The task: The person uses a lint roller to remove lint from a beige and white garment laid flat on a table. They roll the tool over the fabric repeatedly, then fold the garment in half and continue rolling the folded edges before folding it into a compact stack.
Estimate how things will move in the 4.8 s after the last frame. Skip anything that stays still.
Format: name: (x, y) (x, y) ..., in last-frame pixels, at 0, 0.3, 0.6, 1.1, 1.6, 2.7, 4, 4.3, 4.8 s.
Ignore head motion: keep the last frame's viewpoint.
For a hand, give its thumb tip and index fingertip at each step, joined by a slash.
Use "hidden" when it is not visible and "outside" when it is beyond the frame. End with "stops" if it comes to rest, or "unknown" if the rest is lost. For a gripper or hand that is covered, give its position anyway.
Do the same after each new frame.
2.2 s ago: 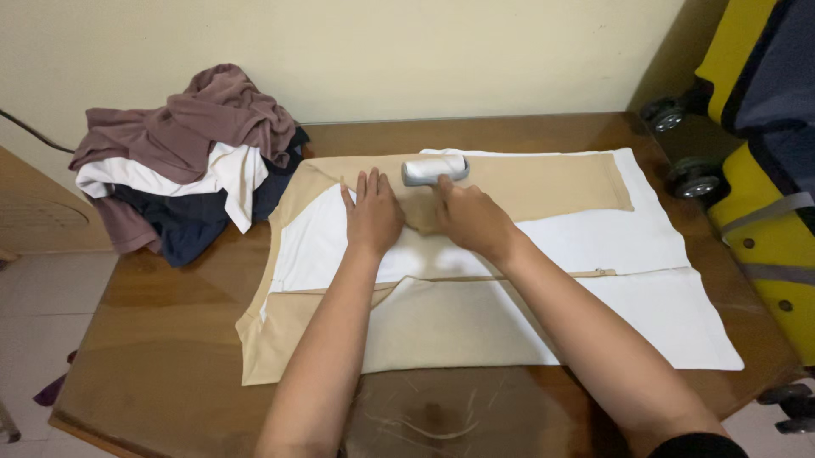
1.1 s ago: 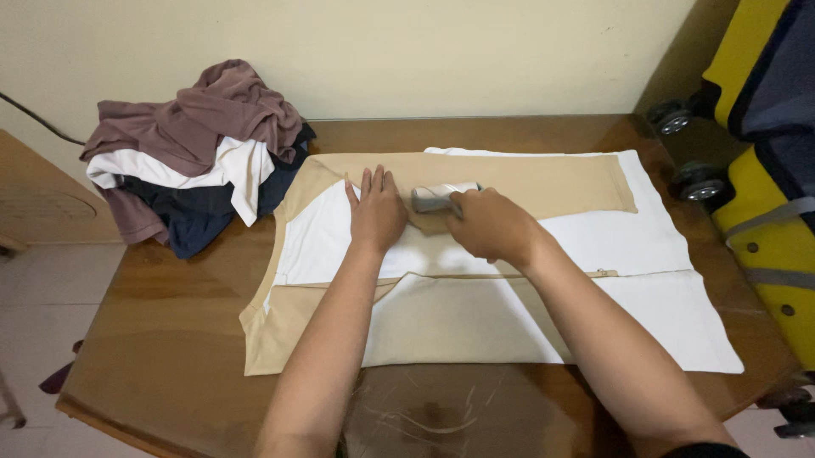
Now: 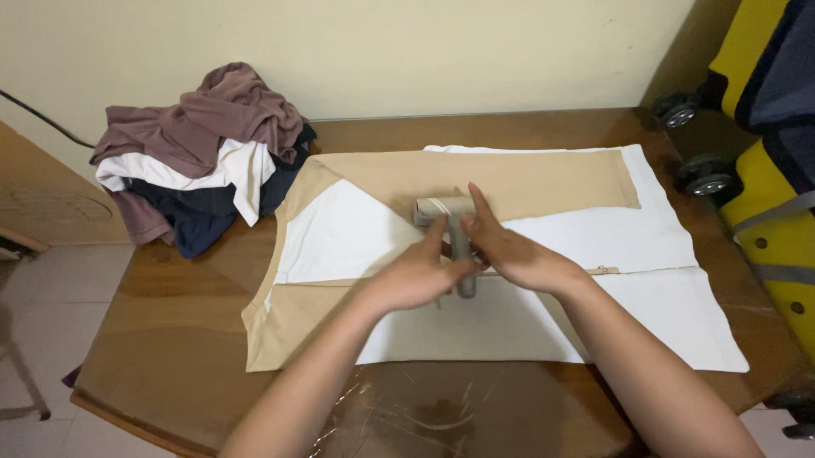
gray-handled lint roller: (448, 220) (445, 216) (397, 174) (395, 201) (396, 167) (394, 188) (371, 177) (372, 157) (374, 159)
left hand: (467, 268)/(436, 219) (451, 261)/(430, 224) (400, 223)/(380, 188) (398, 230)/(383, 210) (400, 203)/(387, 179) (395, 219)/(384, 205) (376, 203)/(363, 189) (375, 175)/(365, 175) (381, 174)/(371, 176)
right hand: (467, 218)/(479, 185) (486, 200)/(475, 200) (474, 203)/(478, 176) (453, 235)/(457, 202) stops

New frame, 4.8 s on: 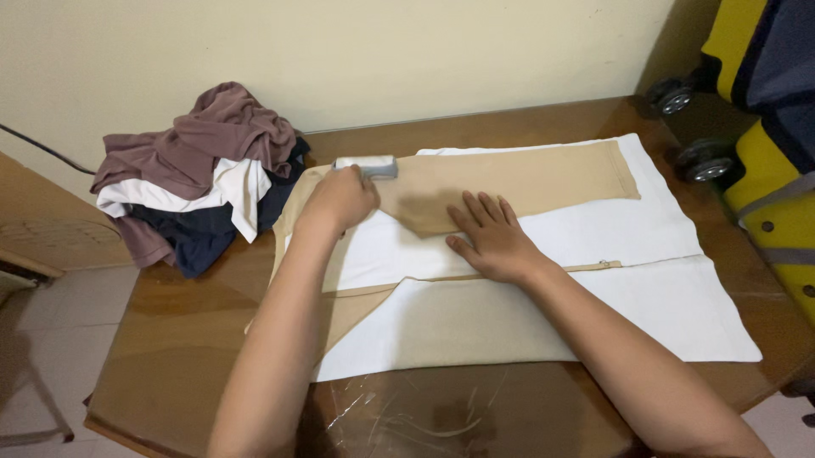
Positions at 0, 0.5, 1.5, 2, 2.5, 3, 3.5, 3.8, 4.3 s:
gray-handled lint roller: (365, 168) (361, 196) (328, 170) (339, 184) (418, 211) (501, 314) (485, 248) stops
beige and white shirt: (469, 267) (469, 267) (469, 267) (469, 267) (469, 267) (469, 267) (469, 267) (469, 267) (469, 246)
left hand: (371, 182)/(362, 185) (360, 216)/(352, 206) (330, 187)/(322, 188) (341, 203)/(329, 194) (385, 255)/(390, 215) (454, 335)/(460, 305) (423, 270)/(433, 252) (374, 175)/(360, 154) (356, 182)/(341, 167)
right hand: (451, 240)/(452, 206) (451, 240)/(452, 206) (450, 239)/(451, 206) (453, 238)/(453, 205) (498, 208)/(493, 179) (542, 184)/(543, 167) (541, 169)/(539, 153) (557, 151)/(564, 136) (574, 162)/(591, 142)

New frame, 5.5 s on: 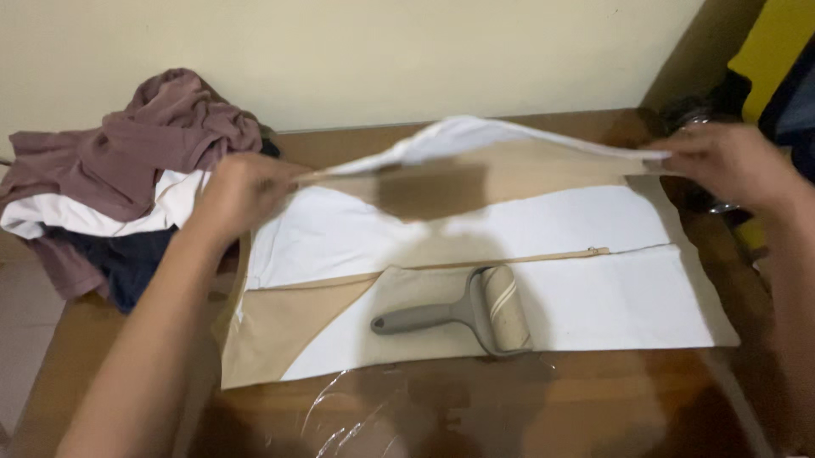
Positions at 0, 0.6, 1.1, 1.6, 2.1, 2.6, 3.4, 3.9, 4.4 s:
beige and white shirt: (465, 248) (467, 257) (467, 262) (468, 268) (463, 276) stops
left hand: (294, 187)/(300, 172) (300, 242)/(313, 221) (362, 240)/(383, 225) (362, 242)/(372, 234) (413, 220)/(413, 193) (344, 205)/(310, 179) (360, 225)/(332, 190) (358, 213)/(333, 183) (417, 278)/(411, 257)
right hand: (663, 166)/(657, 153) (650, 229)/(638, 212) (652, 236)/(638, 219) (649, 245)/(636, 229) (561, 204)/(556, 172) (556, 198)/(564, 161) (566, 202)/(577, 172) (561, 197)/(574, 169) (561, 217)/(558, 187)

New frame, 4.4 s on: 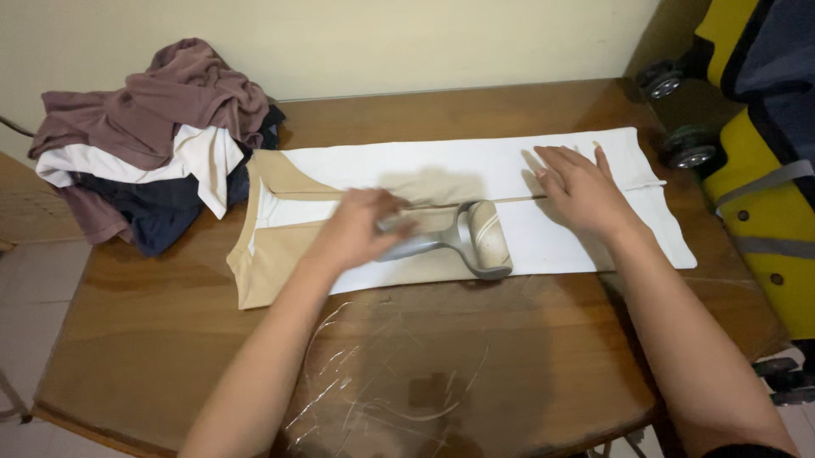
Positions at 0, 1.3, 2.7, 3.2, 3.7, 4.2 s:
gray-handled lint roller: (470, 238) (585, 132) (636, 149) (630, 122) (643, 153) (651, 164)
left hand: (412, 227)/(406, 211) (515, 210)/(506, 185) (520, 217)/(513, 189) stops
right hand: (541, 175)/(539, 150) (598, 169)/(610, 135) (653, 171)/(656, 145) (637, 152)/(643, 126) (658, 183)/(662, 155) (658, 197)/(667, 166)

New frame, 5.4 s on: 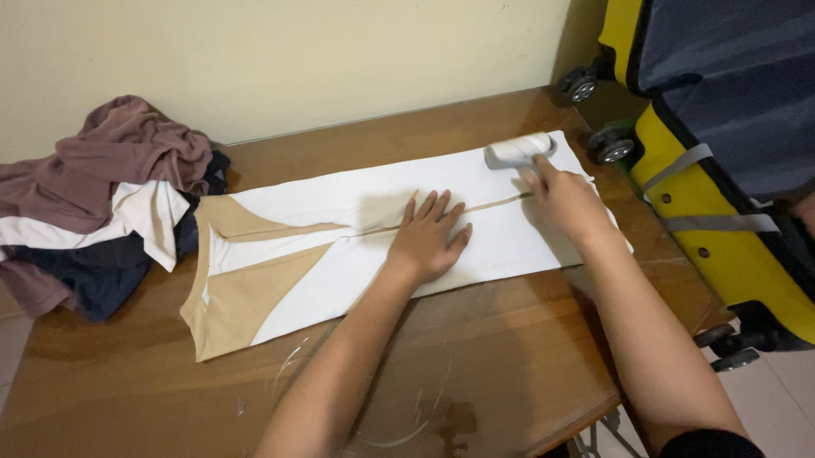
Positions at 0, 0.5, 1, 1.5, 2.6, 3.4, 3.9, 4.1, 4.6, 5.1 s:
gray-handled lint roller: (522, 151) (515, 140) (526, 163) (537, 184) (493, 176) (480, 147) (492, 170) (497, 182) (502, 194) (464, 201)
left hand: (467, 232)/(460, 205) (466, 231)/(459, 205) (466, 233)/(459, 207) (466, 232)/(458, 206) (463, 232)/(453, 207) (463, 231)/(453, 208) (460, 230)/(451, 208) (457, 230)/(450, 211) (415, 225)/(414, 208) (413, 231)/(411, 210)
right hand: (531, 181)/(536, 160) (524, 165)/(525, 145) (543, 181)/(539, 169) (562, 201)/(558, 187) (509, 197)/(507, 182) (491, 170)/(490, 152) (508, 183)/(506, 174) (513, 193)/(512, 184) (515, 201)/(513, 192) (479, 218)/(478, 206)

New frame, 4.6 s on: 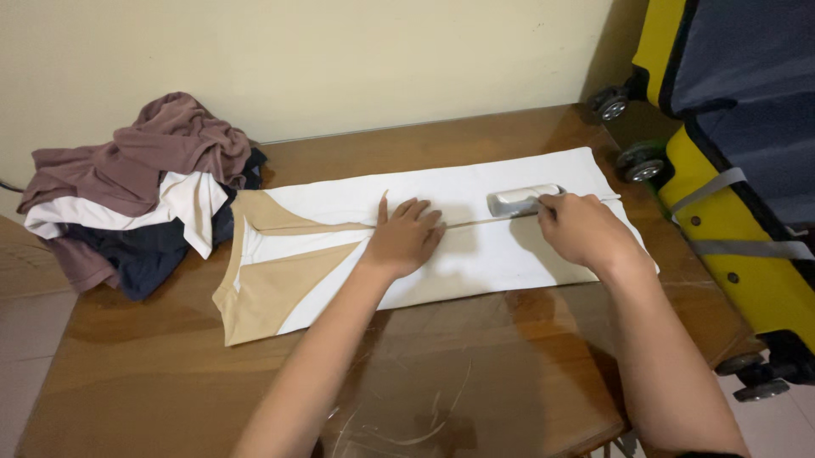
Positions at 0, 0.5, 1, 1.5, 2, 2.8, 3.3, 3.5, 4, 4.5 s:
gray-handled lint roller: (528, 202) (491, 207) (482, 194) (468, 162) (472, 171) (482, 187) (491, 210) (460, 198) (447, 200) (434, 175)
left hand: (440, 229)/(439, 213) (437, 235)/(436, 214) (439, 235)/(441, 222) (439, 235)/(441, 222) (439, 235)/(441, 223) (438, 234)/(439, 223) (402, 213)/(396, 199) (403, 220)/(390, 198) (398, 223)/(391, 199) (398, 224)/(389, 200)
right hand: (542, 209)/(539, 201) (506, 225)/(503, 213) (492, 210)/(492, 201) (477, 184)/(476, 165) (482, 191)/(482, 179) (494, 207)/(494, 197) (506, 225)/(503, 219) (474, 219)/(473, 207) (457, 227)/(459, 206) (442, 203)/(445, 180)

